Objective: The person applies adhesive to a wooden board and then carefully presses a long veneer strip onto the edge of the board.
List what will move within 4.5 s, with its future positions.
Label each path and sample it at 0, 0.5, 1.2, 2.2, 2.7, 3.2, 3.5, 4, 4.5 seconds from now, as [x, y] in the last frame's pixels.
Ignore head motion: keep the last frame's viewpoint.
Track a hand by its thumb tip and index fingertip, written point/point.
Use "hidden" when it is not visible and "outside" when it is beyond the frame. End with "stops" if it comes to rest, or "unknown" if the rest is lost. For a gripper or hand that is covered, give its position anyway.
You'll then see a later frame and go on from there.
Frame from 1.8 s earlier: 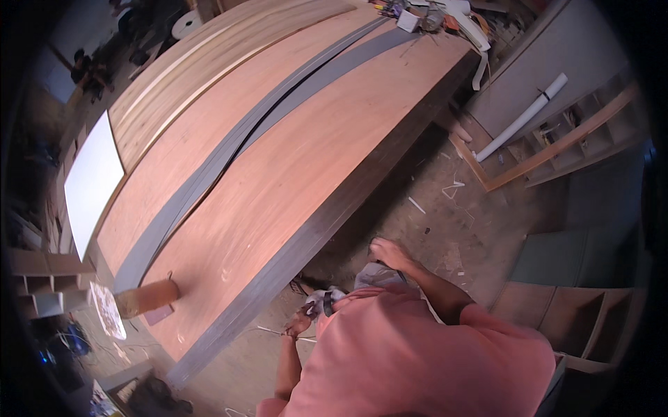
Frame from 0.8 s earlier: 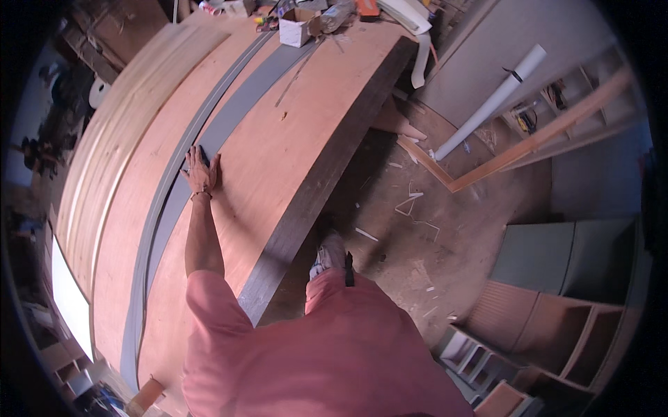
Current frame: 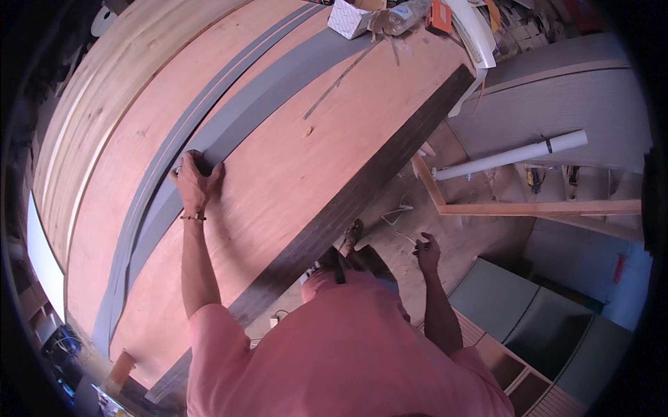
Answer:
wide gray laminate strip: [212, 146] [191, 142] [217, 141] [206, 140] [212, 141] [223, 138] [223, 133] [232, 139] [227, 134]
left hand: [218, 165]/[197, 154] [165, 172]/[149, 151] [190, 193]/[179, 173] [200, 162]/[189, 148] [226, 179]/[206, 159] [227, 163]/[203, 141] [222, 160]/[204, 138] [225, 166]/[209, 142] [216, 154]/[206, 138]
right hand: [418, 242]/[422, 234] [416, 269]/[419, 266] [407, 258]/[408, 254] [407, 267]/[408, 263] [406, 261]/[407, 258] [406, 267]/[407, 265] stops

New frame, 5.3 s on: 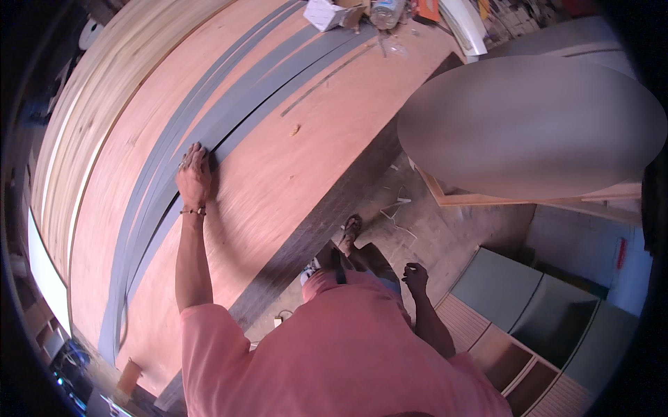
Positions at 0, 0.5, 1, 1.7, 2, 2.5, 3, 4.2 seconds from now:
wide gray laminate strip: [217, 133] [229, 104] stops
left hand: [203, 157]/[201, 149] [195, 153]/[195, 156] [388, 258]/[393, 253] [396, 328]/[397, 306] [393, 332]/[389, 328] [352, 350]/[353, 351] [313, 360]/[313, 357] [296, 416]/outside
right hand: [405, 266]/[406, 264] [393, 264]/[397, 258] [381, 258]/[387, 249] [402, 329]/[422, 316] [397, 341]/[420, 333] [366, 359]/[378, 350] [346, 378]/[345, 370] outside/[296, 414]

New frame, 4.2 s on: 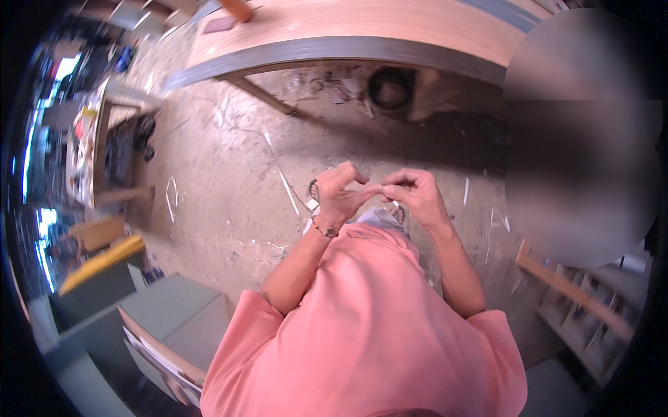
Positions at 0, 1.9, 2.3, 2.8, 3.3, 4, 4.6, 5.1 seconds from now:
left hand: [380, 187]/[363, 183] [150, 168]/[148, 152] [146, 161]/[146, 145] [136, 129]/[130, 117] [133, 115]/[127, 106] [119, 90]/[116, 82] [127, 49]/[128, 45] [148, 13]/[149, 13]
right hand: [385, 188]/[381, 185] [155, 167]/[152, 174] [154, 156]/[153, 165] [138, 131]/[137, 135] [135, 114]/[135, 119] [121, 89]/[121, 93] [124, 47]/[128, 48] [162, 9]/[164, 10]

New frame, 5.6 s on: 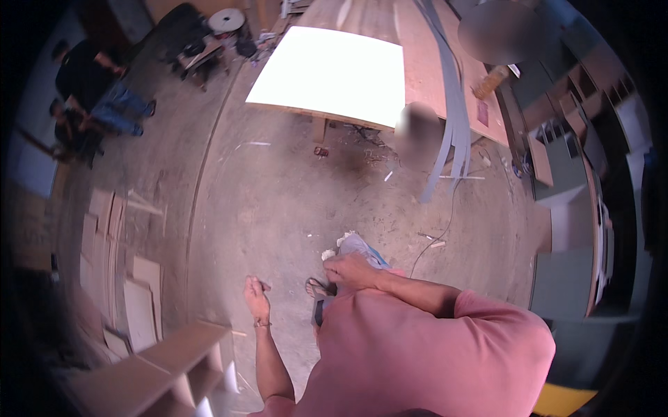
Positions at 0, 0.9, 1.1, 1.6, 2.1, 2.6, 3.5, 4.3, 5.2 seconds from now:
left hand: [256, 278]/[264, 285] [246, 201]/[244, 197] [246, 183]/[247, 178] [296, 162]/[295, 166] [340, 174]/[335, 178] [405, 227]/[408, 225] [500, 279]/[500, 281] [512, 153]/[507, 152] [509, 136]/[500, 122]
right hand: [325, 273]/[334, 271] [319, 130]/[318, 122] [334, 150]/[336, 141] [314, 163]/[322, 156] [343, 180]/[340, 193] [417, 230]/[400, 230] [502, 274]/[492, 274] [533, 201]/[527, 200] [537, 161]/[533, 157]

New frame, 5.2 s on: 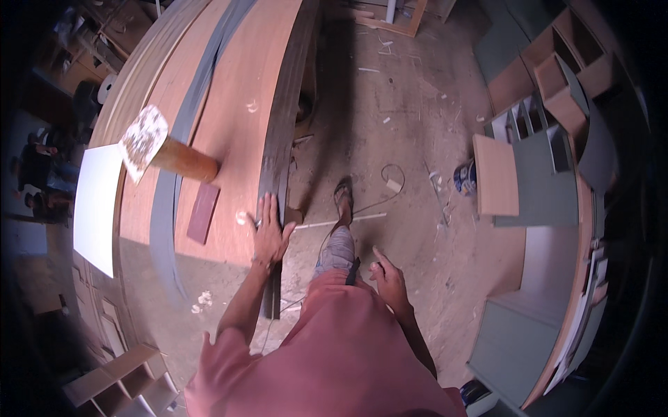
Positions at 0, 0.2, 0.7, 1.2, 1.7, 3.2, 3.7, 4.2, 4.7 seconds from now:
long dark brown veneer strip: [289, 146] [289, 146] [289, 146] [289, 146] [289, 146] [289, 146] outside stops
left hand: [293, 222]/[271, 198] [282, 226]/[276, 207] [297, 97]/[280, 89] [316, 37]/[296, 28] [296, 7]/[285, 12] outside outside outside outside
right hand: [377, 263]/[379, 248] [383, 208]/[383, 199] [374, 89]/[372, 90] [431, 142]/[432, 143] [395, 45]/[396, 49] outside outside outside outside

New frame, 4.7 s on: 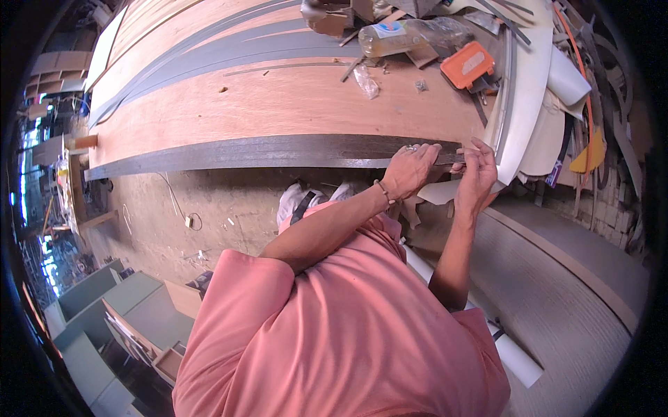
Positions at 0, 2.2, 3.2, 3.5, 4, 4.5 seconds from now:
long dark brown veneer strip: [271, 165] [94, 267] [75, 240] [67, 243] [67, 221] [70, 200]
left hand: [428, 167]/[437, 142] [77, 352]/[75, 350] [111, 359]/[109, 357] [95, 324]/[96, 324] [72, 252]/[74, 250] [66, 202]/[67, 201]
right hand: [469, 151]/[471, 139] [110, 174]/[124, 177] [62, 203]/[63, 204] [53, 197]/[53, 198] [59, 188]/[59, 186] [61, 155]/[61, 151]

